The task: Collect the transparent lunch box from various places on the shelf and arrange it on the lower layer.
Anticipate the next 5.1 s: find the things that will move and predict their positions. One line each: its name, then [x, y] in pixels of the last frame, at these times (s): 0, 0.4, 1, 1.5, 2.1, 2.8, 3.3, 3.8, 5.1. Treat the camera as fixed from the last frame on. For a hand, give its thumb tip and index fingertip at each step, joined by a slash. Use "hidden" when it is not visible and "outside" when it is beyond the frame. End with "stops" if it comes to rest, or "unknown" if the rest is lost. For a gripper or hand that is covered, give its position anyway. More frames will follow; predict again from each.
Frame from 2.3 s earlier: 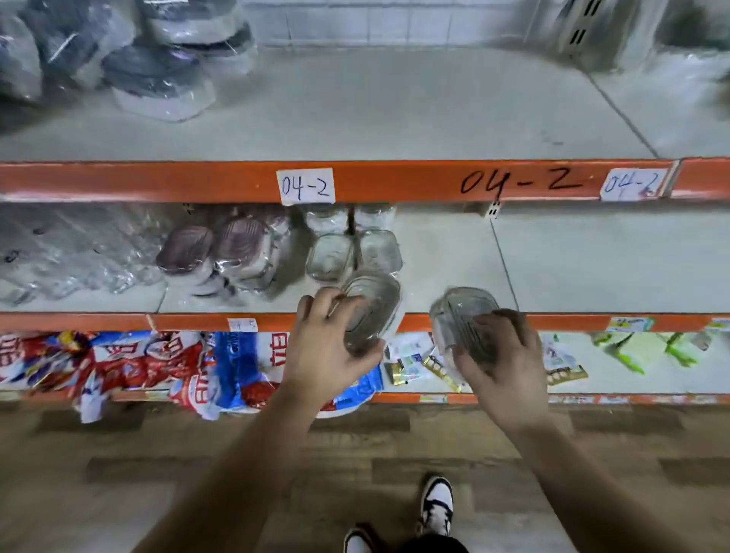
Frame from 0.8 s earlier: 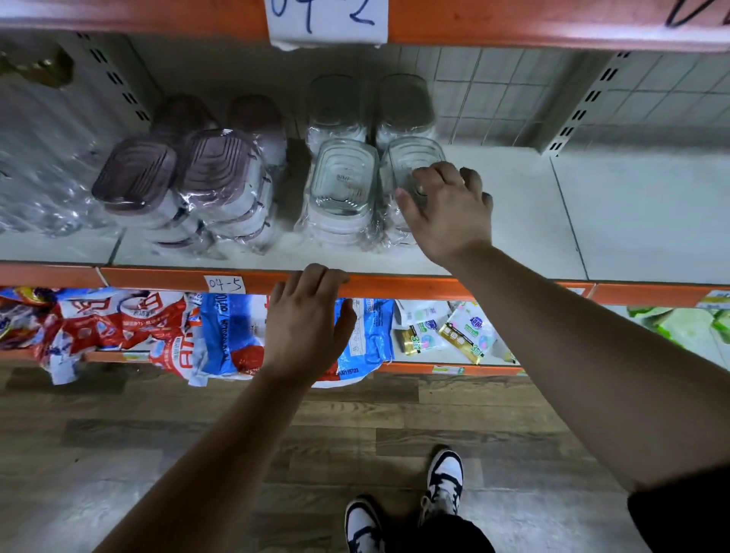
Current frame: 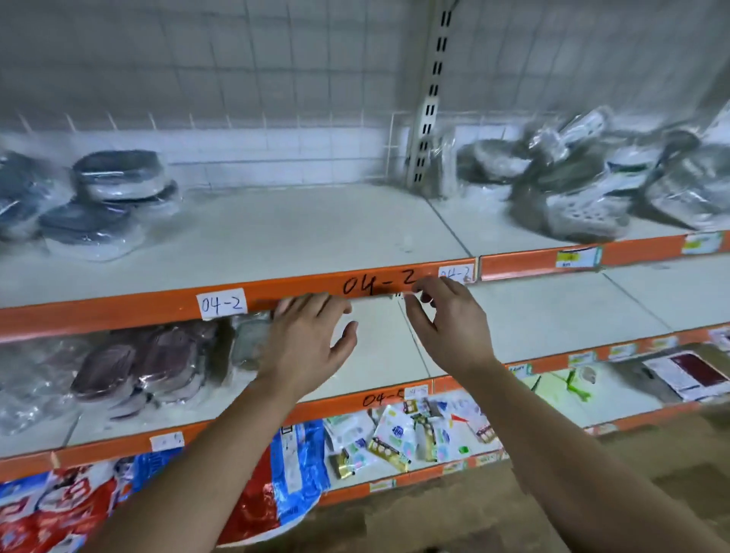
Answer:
wrapped clear-lidded lunch box: [445, 163] [445, 163] [445, 163] [449, 161] [451, 178] [461, 203] [458, 197] [458, 198] [356, 393]
wrapped clear-lidded lunch box: [567, 177] [567, 177] [567, 177] [567, 177] [567, 177] [567, 177] [564, 179] [582, 168] [464, 376]
left hand: [349, 322]/[342, 315] [434, 232]/[422, 230] [463, 171]/[441, 172] [456, 143]/[433, 146] [441, 195]/[444, 157] [495, 211]/[452, 207] [481, 208]/[448, 194] [483, 210]/[447, 198] [380, 414]/[350, 382]
right hand: [412, 295]/[413, 291] [510, 224]/[508, 224] [509, 210]/[503, 211] [511, 206]/[503, 215] [511, 208]/[505, 214] [571, 173]/[559, 174] [581, 184]/[570, 162] [586, 169]/[593, 144] [473, 388]/[482, 370]

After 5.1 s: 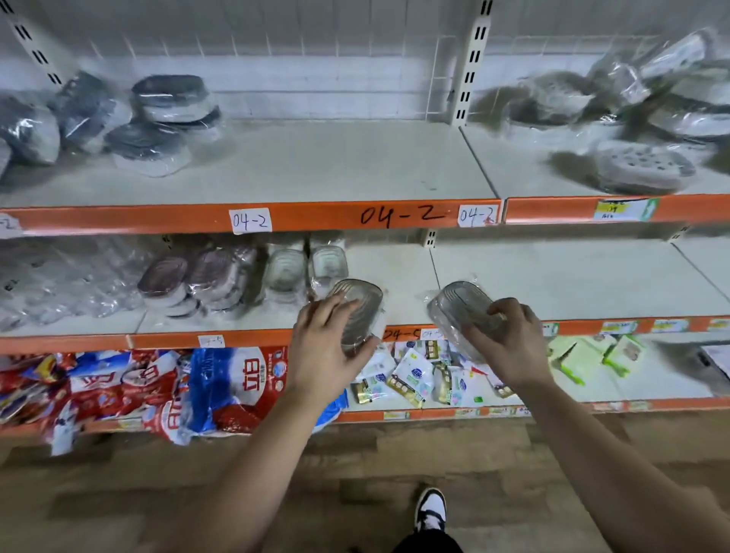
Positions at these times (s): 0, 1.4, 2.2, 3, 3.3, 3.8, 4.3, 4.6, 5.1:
wrapped clear-lidded lunch box: [355, 312] [377, 251] stops
wrapped clear-lidded lunch box: [465, 316] [449, 306] [388, 296] [381, 287] stops
wrapped clear-lidded lunch box: [560, 94] [560, 94] [560, 94] [560, 94] [560, 94] [560, 94] [560, 94] [557, 86] [556, 76]
left hand: [376, 335]/[355, 307] [391, 261]/[373, 249] [356, 328]/[354, 334] [361, 320]/[359, 322] [387, 293]/[386, 291] [466, 176]/[462, 174] [475, 142]/[466, 146] [466, 145]/[458, 151] [467, 147]/[464, 148]
right hand: [468, 324]/[484, 313] [446, 313]/[457, 304] [381, 306]/[390, 292] [398, 306]/[398, 296] [430, 278]/[428, 281] [540, 168]/[538, 173] [559, 126]/[560, 101] [539, 124]/[528, 102] [556, 93]/[565, 78]

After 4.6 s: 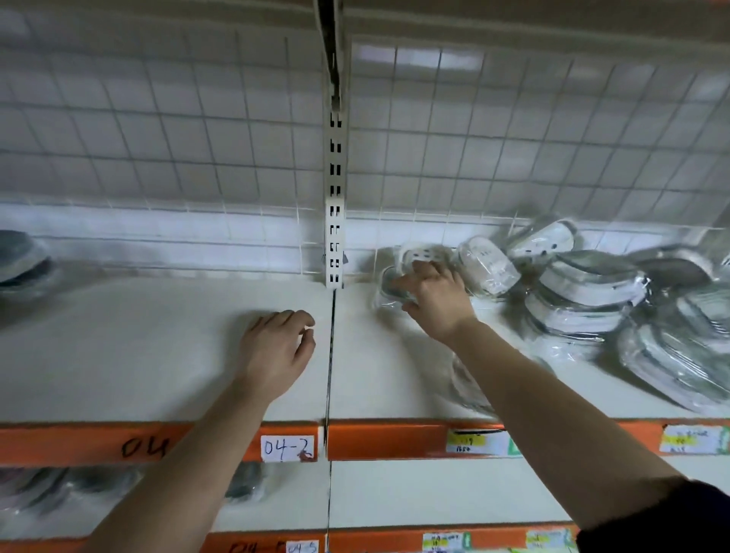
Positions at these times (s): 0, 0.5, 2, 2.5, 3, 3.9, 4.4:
wrapped clear-lidded lunch box: [424, 262] [414, 257] [304, 316] [286, 319] [235, 356] outside [247, 437]
wrapped clear-lidded lunch box: [396, 288] [396, 288] [403, 288] [358, 314] [332, 364] outside [318, 515]
left hand: [307, 331]/[307, 330] [305, 335]/[312, 330] [322, 338]/[304, 323] [303, 342]/[281, 326] [252, 378]/[236, 350] outside [264, 454]/[249, 433]
right hand: [405, 302]/[395, 276] [412, 278]/[420, 263] [391, 308]/[397, 287] [356, 333]/[372, 305] [342, 375]/[357, 343] outside [313, 532]/[334, 510]

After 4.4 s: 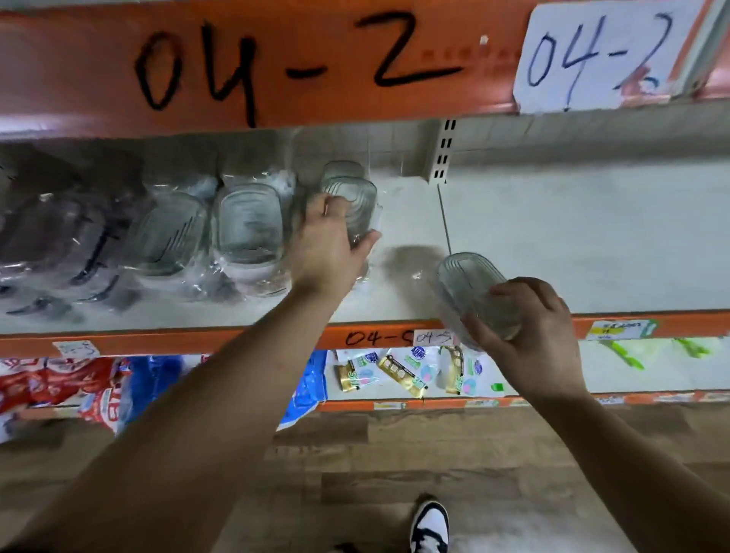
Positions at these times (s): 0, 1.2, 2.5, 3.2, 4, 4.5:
wrapped clear-lidded lunch box: [348, 209] [323, 172] hidden hidden hidden hidden
wrapped clear-lidded lunch box: [477, 296] [334, 241] hidden hidden [329, 247] [329, 247]
left hand: [375, 232]/[346, 208] [269, 238]/[262, 226] unknown
right hand: [470, 316]/[488, 295] [315, 247]/[348, 232] unknown

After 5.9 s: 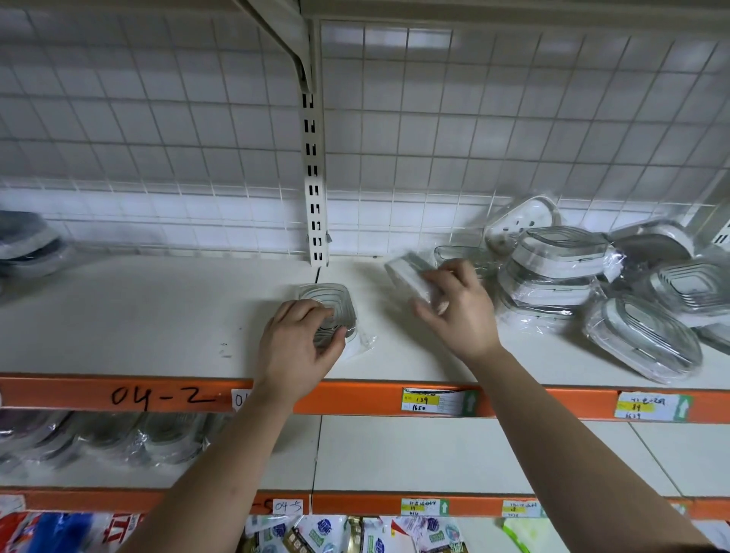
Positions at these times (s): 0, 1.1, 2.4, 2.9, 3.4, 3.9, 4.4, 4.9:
wrapped lunch box with perforated white base: [325, 317] [227, 377] [161, 517] [175, 508] [207, 429] [223, 415] stops
wrapped lunch box with perforated white base: [417, 283] [324, 391] [207, 398] [205, 382] [217, 385] [217, 385] [217, 385] hidden
left hand: [338, 327]/[328, 316] [251, 410]/[254, 352] [170, 547]/[171, 513] [186, 535]/[184, 505] [226, 448]/[216, 427] [236, 441]/[228, 407] [214, 522]/[225, 492] [306, 443]/[313, 424]
right hand: [415, 299]/[423, 278] [335, 403]/[358, 367] [228, 387]/[249, 374] [224, 372]/[240, 364] [293, 443]/[300, 429] [299, 479]/[304, 464] [294, 508]/[304, 488] [394, 461]/[399, 443]

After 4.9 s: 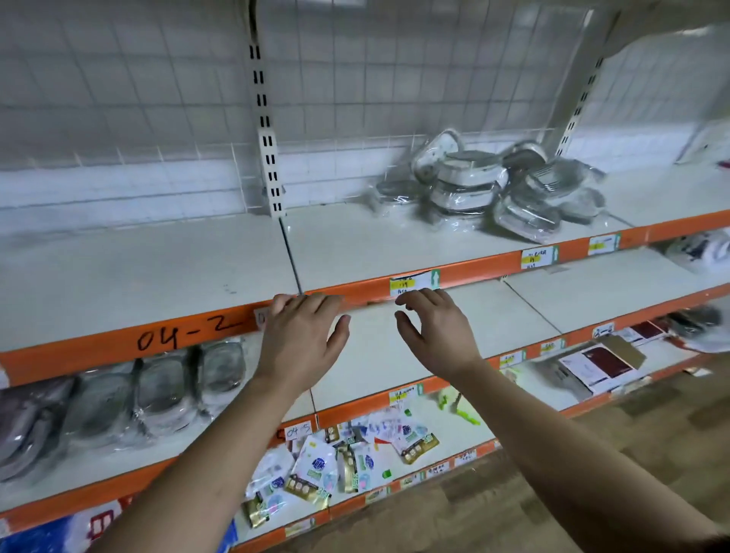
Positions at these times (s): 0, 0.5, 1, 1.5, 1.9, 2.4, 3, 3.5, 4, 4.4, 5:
wrapped clear-lidded lunch box: [470, 169] [470, 169] [469, 168] [465, 167] [480, 163] [540, 169] [528, 196] [446, 284] [401, 383] [368, 386] [366, 377]
wrapped clear-lidded lunch box: [462, 196] [462, 196] [462, 196] [462, 196] [462, 196] [467, 187] [450, 206] [359, 301] [307, 406] [288, 397] [273, 340]
left hand: [341, 315]/[336, 309] [424, 224]/[413, 225] [420, 221]/[411, 227] [412, 221]/[406, 226] [425, 219]/[416, 221] [466, 196]/[455, 167] [456, 217]/[433, 196] [369, 326]/[347, 295] [322, 425]/[303, 402] [303, 406]/[289, 393] [284, 341]/[271, 338]
right hand: [403, 312]/[400, 306] [483, 202]/[480, 198] [479, 174]/[468, 158] [468, 168]/[467, 158] [480, 166]/[486, 153] [537, 171]/[545, 165] [526, 195]/[530, 190] [441, 295]/[449, 282] [400, 388]/[406, 377] [368, 391]/[373, 383] [364, 382]/[365, 375]

